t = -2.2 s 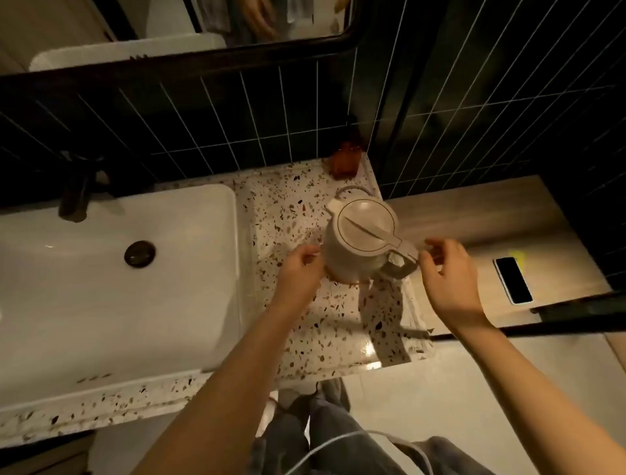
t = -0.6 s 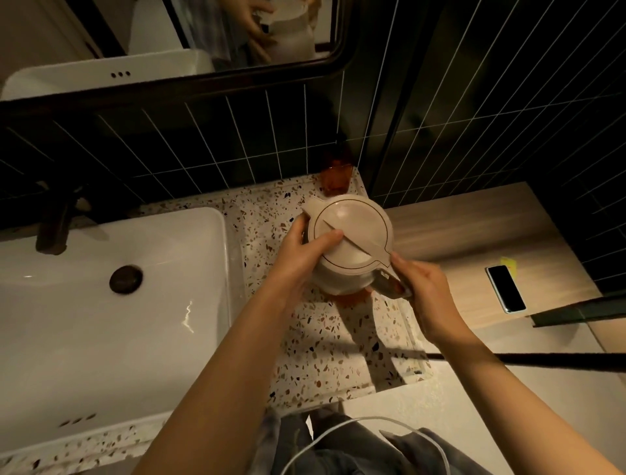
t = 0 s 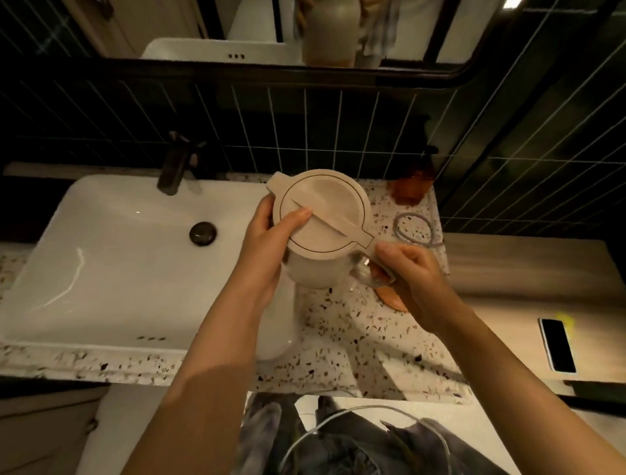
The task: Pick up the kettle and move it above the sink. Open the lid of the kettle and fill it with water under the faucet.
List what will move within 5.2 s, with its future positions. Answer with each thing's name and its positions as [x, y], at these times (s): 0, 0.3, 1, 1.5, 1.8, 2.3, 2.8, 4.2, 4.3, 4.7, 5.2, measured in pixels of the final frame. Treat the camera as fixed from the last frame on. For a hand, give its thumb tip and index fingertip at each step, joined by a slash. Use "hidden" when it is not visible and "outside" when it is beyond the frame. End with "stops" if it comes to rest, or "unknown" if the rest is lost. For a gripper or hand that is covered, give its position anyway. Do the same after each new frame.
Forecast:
beige electric kettle with hinged lid: [323, 228] [225, 225] [119, 240] [115, 241] [111, 238] [112, 231] [141, 238] [175, 217] [175, 216] [176, 215] [180, 219]
left hand: [308, 212]/[300, 189] [210, 209]/[208, 191] [115, 221]/[121, 209] [100, 212]/[117, 209] [89, 202]/[81, 178] [105, 200]/[100, 180] [79, 178]/[105, 173] [155, 189]/[165, 194] [154, 189]/[164, 193] [153, 197]/[158, 197] [139, 175]/[140, 159]
right hand: [374, 240]/[376, 273] [274, 241]/[276, 265] [148, 253]/[148, 278] [151, 249]/[146, 274] [142, 248]/[156, 273] [153, 237]/[154, 262] [192, 232]/[160, 253] [210, 198]/[201, 209] [211, 200]/[202, 212] [209, 200]/[209, 222] [200, 200]/[220, 229]

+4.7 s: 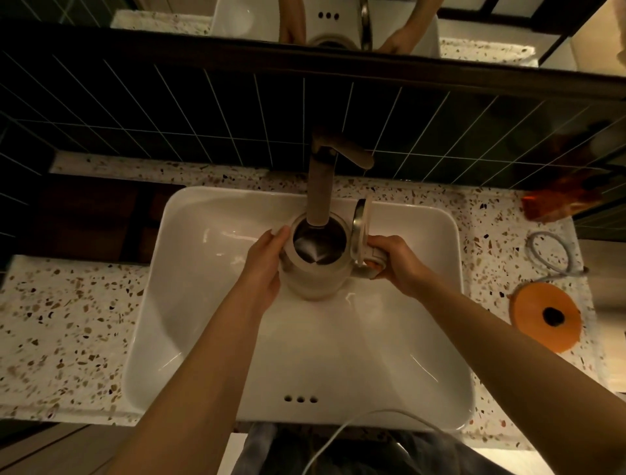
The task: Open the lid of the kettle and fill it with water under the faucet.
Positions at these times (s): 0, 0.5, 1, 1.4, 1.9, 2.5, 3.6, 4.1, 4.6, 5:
dark metal faucet lever: [346, 150] [346, 150] [358, 157] [352, 146] [344, 143] stops
left hand: [290, 230]/[297, 230] [281, 207]/[277, 182] [345, 174]/[352, 149] [355, 149]/[359, 121] [284, 230]/[262, 212] [284, 233]/[290, 230] [286, 222]/[295, 228] [284, 216]/[291, 225] [281, 213]/[288, 222] [278, 215]/[281, 222]
right hand: [365, 237]/[352, 259] [355, 238]/[360, 264] [356, 234]/[358, 258] [354, 234]/[358, 260] [354, 234]/[357, 259] [353, 237]/[356, 261] [356, 233]/[352, 254] [363, 232]/[359, 249] [370, 225]/[353, 247] [364, 234]/[353, 254]

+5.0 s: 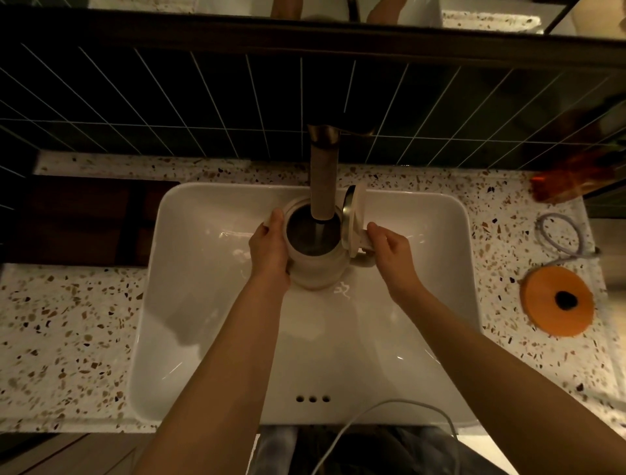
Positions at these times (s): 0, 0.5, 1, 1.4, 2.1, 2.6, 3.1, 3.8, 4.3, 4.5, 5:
beige electric kettle with hinged lid: [317, 245] [313, 244] [318, 246] [319, 246] [321, 246] [321, 248] [323, 249] [318, 250] [317, 276] [320, 290] [368, 319]
dark metal faucet lever: [347, 129] [347, 129] [347, 129] [347, 129] [347, 129] [351, 131] [353, 144] stops
left hand: [279, 210]/[283, 217] [276, 210]/[281, 217] [281, 212]/[289, 221] [285, 213]/[293, 221] [279, 186]/[279, 167] [337, 169]/[338, 128] [338, 168]/[332, 137] [273, 226]/[295, 226] [277, 254]/[296, 253] [283, 269]/[296, 266] [323, 285]/[334, 282]
right hand: [371, 226]/[360, 248] [361, 230]/[355, 256] [363, 224]/[350, 243] [365, 223]/[354, 246] [364, 224]/[354, 243] [365, 223]/[354, 238] [366, 223]/[354, 237] [364, 232]/[353, 245] [369, 261]/[354, 278] [377, 276]/[361, 293] [452, 318]/[428, 333]

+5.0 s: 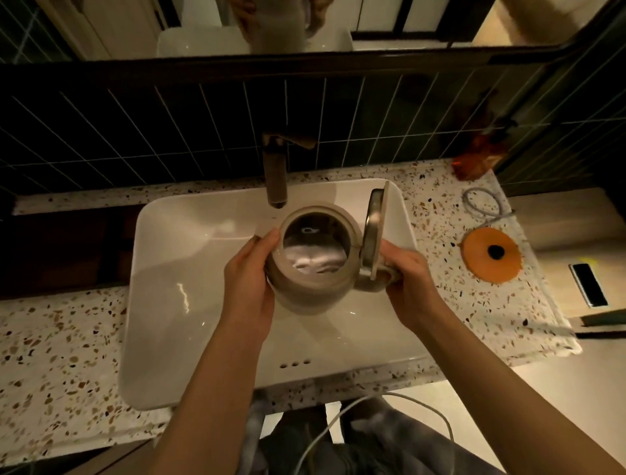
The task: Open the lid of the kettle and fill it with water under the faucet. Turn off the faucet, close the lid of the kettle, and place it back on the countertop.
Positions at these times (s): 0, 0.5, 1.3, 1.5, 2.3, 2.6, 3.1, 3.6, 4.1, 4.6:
beige electric kettle with hinged lid: [316, 258] [394, 262] [534, 258] [515, 257] [485, 258] [479, 257] [535, 261] [582, 244] [555, 237] [547, 242]
left hand: [277, 236]/[286, 235] [362, 212]/[337, 194] [527, 206]/[525, 177] [514, 215]/[495, 177] [472, 232]/[444, 210] [467, 237]/[417, 200] [531, 241]/[507, 224] [563, 218]/[548, 213] [535, 213]/[519, 212] [518, 223]/[504, 220]
right hand: [376, 242]/[364, 262] [462, 249]/[436, 262] [557, 242]/[572, 268] [550, 244]/[567, 270] [540, 245]/[546, 260] [543, 249]/[539, 255] [613, 260]/[583, 268] outside [625, 226]/[584, 257] [599, 237]/[605, 257]

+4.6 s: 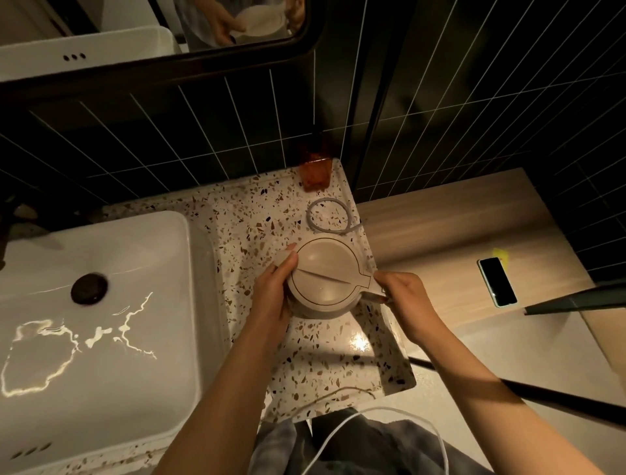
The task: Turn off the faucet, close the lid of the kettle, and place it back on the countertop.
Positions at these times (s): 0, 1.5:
beige electric kettle with hinged lid: [325, 277] [336, 268]
left hand: [296, 256]/[299, 248] [309, 256]/[308, 253]
right hand: [369, 271]/[377, 295] [402, 242]/[386, 257]

